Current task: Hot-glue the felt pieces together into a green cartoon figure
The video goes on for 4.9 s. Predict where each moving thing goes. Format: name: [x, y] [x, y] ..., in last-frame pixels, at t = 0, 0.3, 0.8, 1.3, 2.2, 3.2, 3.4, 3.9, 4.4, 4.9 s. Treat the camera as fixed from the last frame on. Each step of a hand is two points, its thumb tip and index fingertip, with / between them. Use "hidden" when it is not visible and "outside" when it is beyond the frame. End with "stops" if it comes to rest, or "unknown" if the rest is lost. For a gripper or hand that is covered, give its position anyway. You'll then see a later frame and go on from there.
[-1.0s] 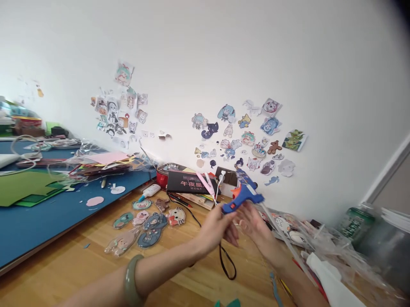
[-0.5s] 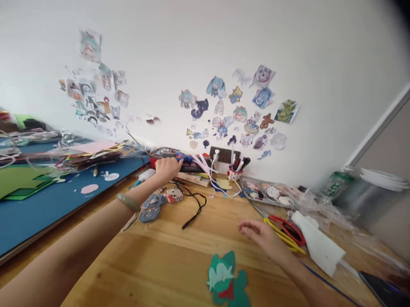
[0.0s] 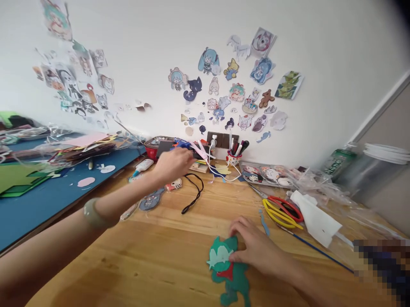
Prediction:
green felt cartoon figure: [228, 271] [234, 264] [232, 247] [239, 198] [254, 162] [257, 159] [256, 159] [258, 157] [254, 154] [247, 152]
left hand: [195, 160]/[191, 162] [219, 211]/[215, 215] [222, 233]/[228, 217] [231, 179]/[232, 179] [249, 164]/[244, 164] [247, 155]/[241, 165] [246, 155]/[239, 167] [249, 156]/[245, 164] [247, 156]/[244, 161] [239, 153]/[248, 157]
right hand: [234, 256]/[231, 240] [237, 246]/[232, 235] [239, 243]/[235, 226] [247, 186]/[239, 186] [248, 169]/[245, 169] [248, 169]/[239, 176] [248, 167]/[240, 177] [245, 170]/[241, 177] [242, 172]/[240, 182] [252, 176]/[246, 169]

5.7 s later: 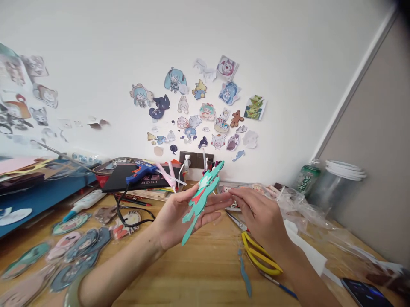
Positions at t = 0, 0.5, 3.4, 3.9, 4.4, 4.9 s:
green felt cartoon figure: [202, 198] [185, 211] hidden hidden [199, 297] outside
dark blue felt piece: hidden hidden [183, 196] [203, 203] [209, 196] [218, 220]
pale yellow felt piece: hidden hidden hidden [206, 212] [207, 215] [203, 227]
left hand: [202, 184]/[218, 189] [201, 180]/[196, 207] unknown
right hand: [238, 197]/[228, 192] [245, 201]/[239, 191] [180, 207]/[181, 196] [215, 207]/[211, 207] [221, 194]/[219, 191] [240, 212]/[237, 211]

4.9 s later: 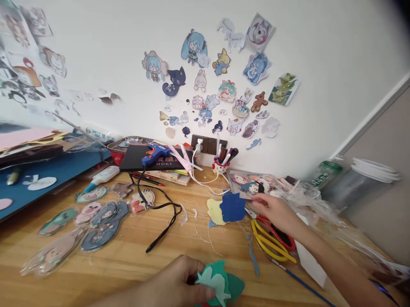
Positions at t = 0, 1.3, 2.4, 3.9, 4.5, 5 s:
dark blue felt piece: [233, 207] [235, 215] [273, 183] [264, 204] [252, 191] [234, 194]
pale yellow felt piece: [216, 211] [216, 211] [231, 185] [240, 195] [235, 190] [261, 184]
red and yellow scissors: [272, 238] [289, 219] [325, 240] stops
left hand: [218, 299]/[220, 298] [212, 300]/[205, 281] [223, 174]/[224, 181] [240, 193]/[246, 190] [248, 208]/[243, 191] [236, 204]/[233, 189]
right hand: [254, 202]/[250, 201] [286, 209]/[287, 205] [273, 184]/[268, 184] [254, 194]/[250, 181] [245, 200]/[251, 187] [260, 192]/[257, 192]

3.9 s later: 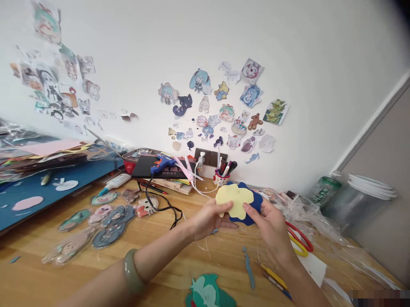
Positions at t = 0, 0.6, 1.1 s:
dark blue felt piece: [249, 205] [241, 195] [227, 199]
pale yellow felt piece: [233, 200] [230, 196] [252, 192]
left hand: [233, 199]/[240, 198] [240, 213]/[237, 199] [231, 211]/[229, 198]
right hand: [245, 201]/[244, 190] [238, 207]/[245, 196] [252, 199]/[251, 200]

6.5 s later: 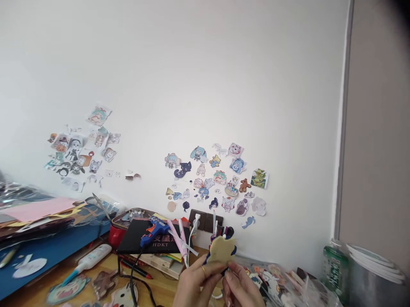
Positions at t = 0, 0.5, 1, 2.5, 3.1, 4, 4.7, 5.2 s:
dark blue felt piece: [223, 253] [230, 268] [218, 257] [217, 285] [221, 286] [216, 286] [228, 300] [229, 300]
pale yellow felt piece: [220, 251] [234, 274] [218, 253] [218, 255] [223, 251] [229, 274] [230, 284] [236, 290]
left hand: [222, 274]/[229, 267] [222, 288]/[232, 275] [217, 270]/[222, 275] unknown

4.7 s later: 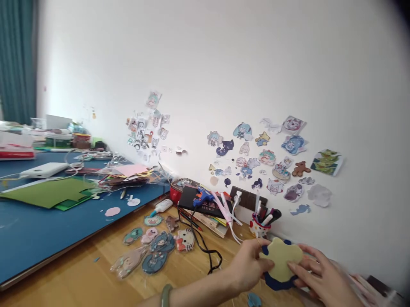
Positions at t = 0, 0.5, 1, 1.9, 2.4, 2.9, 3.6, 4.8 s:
dark blue felt piece: [279, 271] [283, 271] outside outside outside outside outside outside
pale yellow felt piece: [282, 259] [292, 266] outside outside outside outside [321, 306] [293, 296]
small light blue felt piece: [254, 299] [254, 299] [254, 299] [254, 299] [256, 299] [261, 291] [240, 291] hidden
left hand: [276, 266]/[282, 250] [282, 280]/[289, 256] outside outside outside [264, 288]/[264, 285] [235, 292]/[244, 296] unknown

